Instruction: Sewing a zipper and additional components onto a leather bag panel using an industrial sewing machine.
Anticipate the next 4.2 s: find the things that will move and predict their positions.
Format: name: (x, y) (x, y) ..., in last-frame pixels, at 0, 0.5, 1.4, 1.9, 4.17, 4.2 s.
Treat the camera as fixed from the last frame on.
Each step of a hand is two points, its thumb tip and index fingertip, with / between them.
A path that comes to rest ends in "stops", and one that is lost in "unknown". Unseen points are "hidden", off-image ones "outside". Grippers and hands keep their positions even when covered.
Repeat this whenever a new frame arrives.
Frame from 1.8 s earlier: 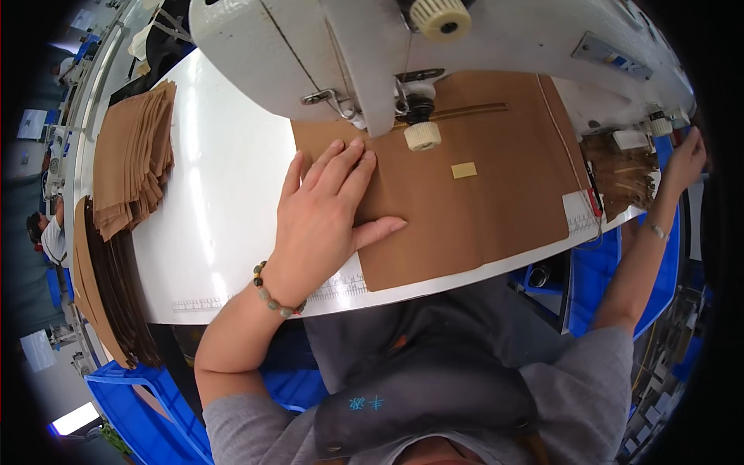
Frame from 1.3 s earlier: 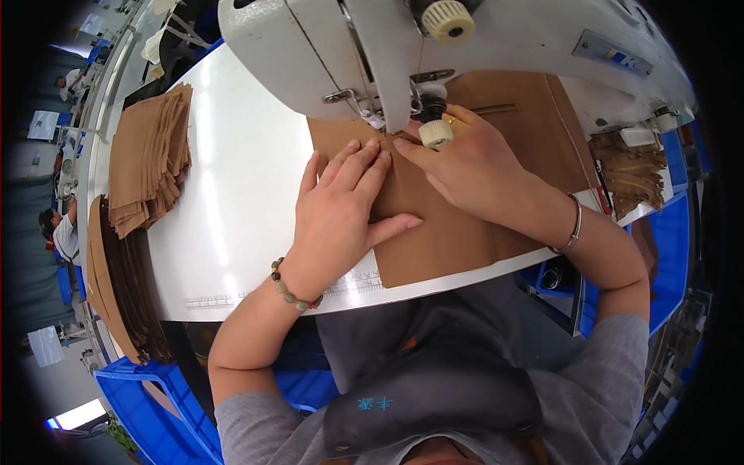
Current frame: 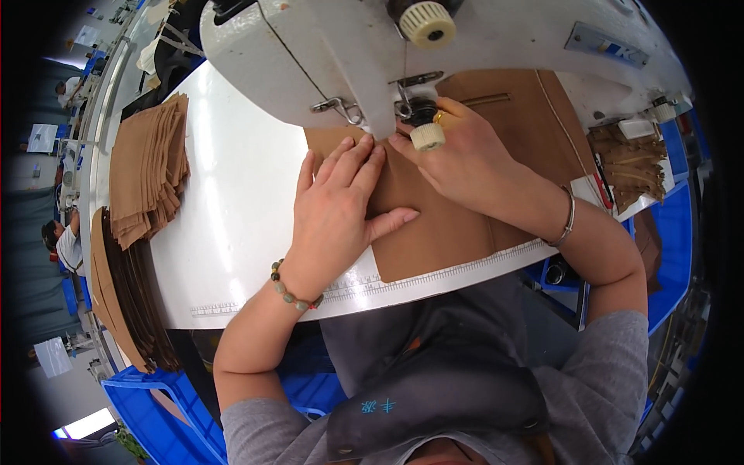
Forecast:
brown leather panel with gold zipper: (463, 163) (462, 160) (454, 160) (455, 161) (468, 245) (471, 254)
red-handled thread snips: (603, 186) (603, 186) (603, 186) (603, 186) (666, 170) (668, 170)
left hand: (410, 214)/(374, 151) (409, 213)/(375, 149) (410, 209)/(376, 147) (411, 211)/(379, 147) (399, 320)/(412, 288) (398, 326)/(412, 295)
right hand: (418, 156)/(411, 146) (419, 154)/(412, 146) (435, 86)/(441, 79) (442, 113)/(456, 109) (666, 176)/(663, 156) (668, 174)/(665, 153)

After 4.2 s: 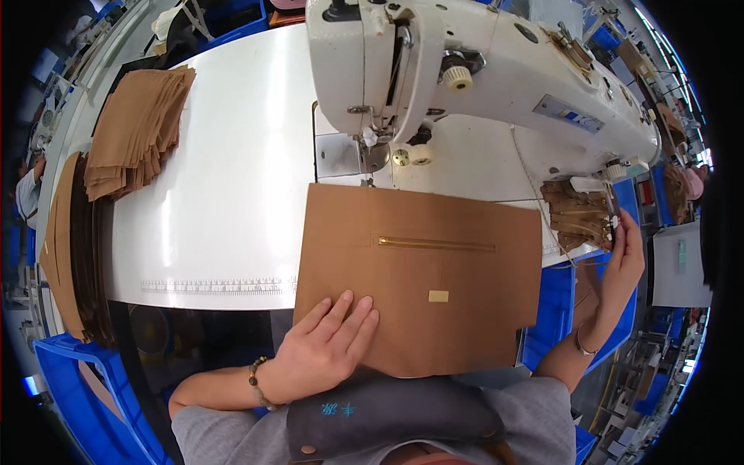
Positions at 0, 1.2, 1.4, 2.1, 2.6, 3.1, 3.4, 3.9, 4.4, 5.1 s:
brown leather panel with gold zipper: (423, 274) (419, 270) (415, 273) (413, 276) (386, 284) (618, 304) (585, 293) (585, 293) (585, 293) hidden
red-handled thread snips: (613, 219) (459, 163) (507, 178) (517, 176) (532, 223) stops
left hand: (352, 328)/(369, 299) (346, 329)/(362, 314) (343, 330)/(359, 316) (340, 327)/(355, 319) (316, 318)/(323, 305) (302, 290)/(297, 260) (302, 289)/(298, 260) (310, 295)/(303, 261) (312, 294)/(306, 261) (324, 289)/(326, 254)
right hand: (612, 223)/(612, 206) (471, 177)/(465, 163) (514, 186)/(511, 169) (519, 186)/(518, 165) (444, 255)/(460, 237) (623, 333)/(619, 335) (615, 272)/(617, 269) (591, 236)/(590, 222) (602, 232)/(603, 217) (551, 252)/(548, 235)

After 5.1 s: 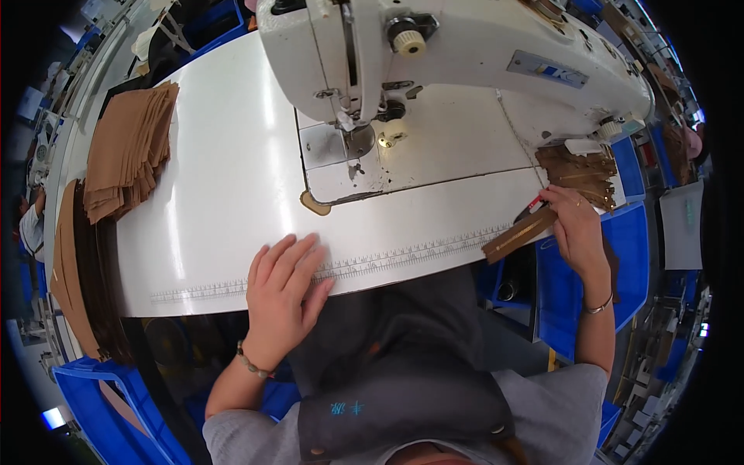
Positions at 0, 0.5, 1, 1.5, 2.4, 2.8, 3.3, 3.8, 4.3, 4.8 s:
brown zipper with gold teeth: (520, 234) (535, 239) (385, 219) (373, 216) (386, 234) (417, 218) (405, 213) stops
brown fabric pocket lining: hidden hidden hidden (123, 144) (316, 227) (382, 226) stops
left hand: (325, 280)/(322, 245) (339, 179)/(327, 140) (338, 164)/(334, 132) (129, 143)/(128, 148) (284, 257)/(281, 226) (344, 244)/(339, 224) (334, 219)/(330, 201) (347, 207)/(349, 161) (343, 189)/(346, 154) (317, 138)/(343, 124)
right hand: (555, 220)/(549, 203) (543, 203)/(542, 189) (397, 202)/(387, 194) (396, 193)/(385, 184) (392, 206)/(381, 196) (391, 186)/(371, 172) (374, 195)/(363, 164) (387, 183)/(367, 164) (393, 173)/(369, 157) (396, 170)/(373, 162)

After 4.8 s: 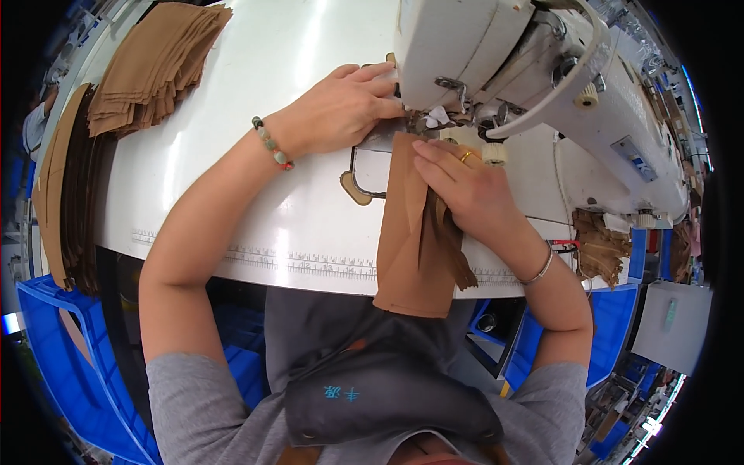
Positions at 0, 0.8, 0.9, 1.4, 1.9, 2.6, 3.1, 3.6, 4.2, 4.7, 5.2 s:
brown zipper with gold teeth: (442, 227) (443, 226) (445, 229) (450, 226) (466, 292) (458, 248) (450, 211) (420, 215) (417, 214) (415, 215) (413, 221)
brown fabric pocket lining: (413, 230) (414, 229) (416, 231) (418, 225) (425, 219) (431, 217) (428, 223) (432, 227) (433, 224) (431, 226) (429, 231)
left hand: (371, 115)/(403, 112) (384, 161)/(387, 121) (395, 201)/(401, 148) (399, 197)/(405, 138) (369, 307)/(385, 284) (394, 227)/(407, 175) (397, 234)/(403, 164) (400, 237)/(402, 155) (401, 237)/(398, 156) (398, 238)/(397, 156) (399, 245)/(398, 159)
right hand: (443, 179)/(424, 163) (438, 180)/(426, 163) (437, 182)/(425, 163) (439, 173)/(427, 151) (424, 226)/(398, 209) (412, 321)/(399, 297) (444, 205)/(441, 184) (422, 195)/(412, 172) (422, 181)/(416, 156) (418, 194)/(416, 164) (416, 206)/(413, 169)

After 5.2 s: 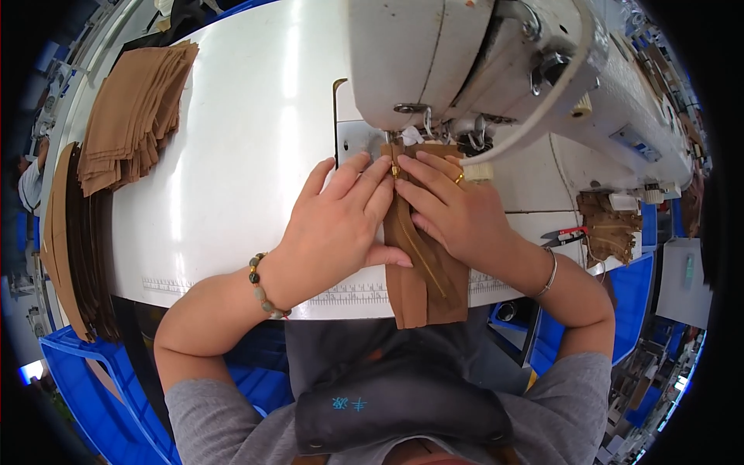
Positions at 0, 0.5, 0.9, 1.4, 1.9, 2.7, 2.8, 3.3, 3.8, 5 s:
brown fabric pocket lining: (428, 243) (429, 243) (434, 239) (430, 234) (438, 225) (435, 228) (436, 247) (433, 242) (438, 237) hidden
brown leather panel with slot: hidden hidden hidden hidden hidden hidden hidden (50, 260) (54, 234) (411, 364)
left hand: (400, 260)/(385, 175) (403, 259)/(387, 172) (406, 251)/(392, 165) (395, 300)/(402, 224) (387, 301)/(404, 275) (392, 309)/(405, 284) (398, 315)/(407, 285) (310, 295)/(295, 265) (63, 259)/(60, 263) (398, 285)/(423, 229)
right hand: (413, 218)/(403, 182) (417, 218)/(404, 180) (420, 211)/(409, 174) (434, 260)/(432, 220) (424, 312)/(419, 303) (413, 266)/(414, 227) (400, 237)/(394, 179) (409, 256)/(399, 178) (413, 250)/(404, 172) (416, 223)/(406, 178)

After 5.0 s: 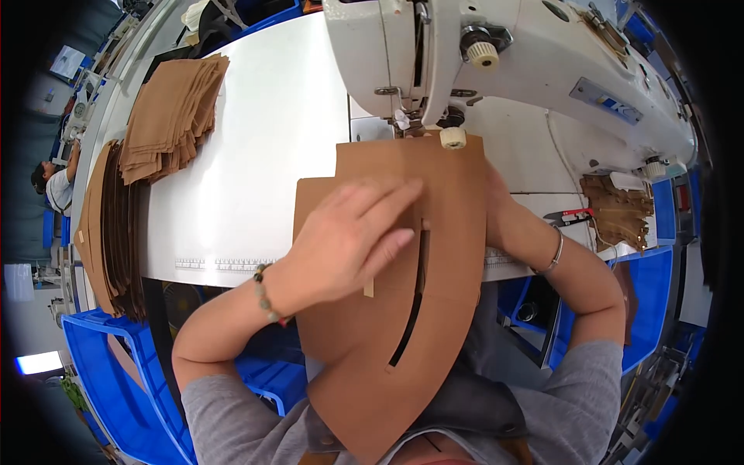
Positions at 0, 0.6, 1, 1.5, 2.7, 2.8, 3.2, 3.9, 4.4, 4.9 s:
brown zipper with gold teeth: hidden hidden (412, 269) (411, 217) (410, 212) stops
brown leather panel with slot: (389, 285) (388, 258) (381, 233) (372, 202) (367, 204) (366, 204) (364, 204) (363, 204) (369, 199) (373, 198)
left hand: (402, 255)/(423, 204) (390, 192)/(397, 154) (384, 159)/(384, 127) (375, 157)/(374, 128) (382, 188)/(398, 153) (382, 187)/(398, 152) (375, 182)/(397, 156) (390, 180)/(396, 158) (400, 186)/(398, 158) (390, 181)/(397, 154)
right hand: (426, 210)/(415, 168) (419, 220)/(415, 173) (418, 221)/(410, 174) (426, 211)/(406, 174) (428, 210)/(406, 172) (428, 209)/(406, 171) (431, 207)/(408, 173) (451, 197)/(440, 178) (441, 166)/(451, 151) (415, 208)/(414, 168)

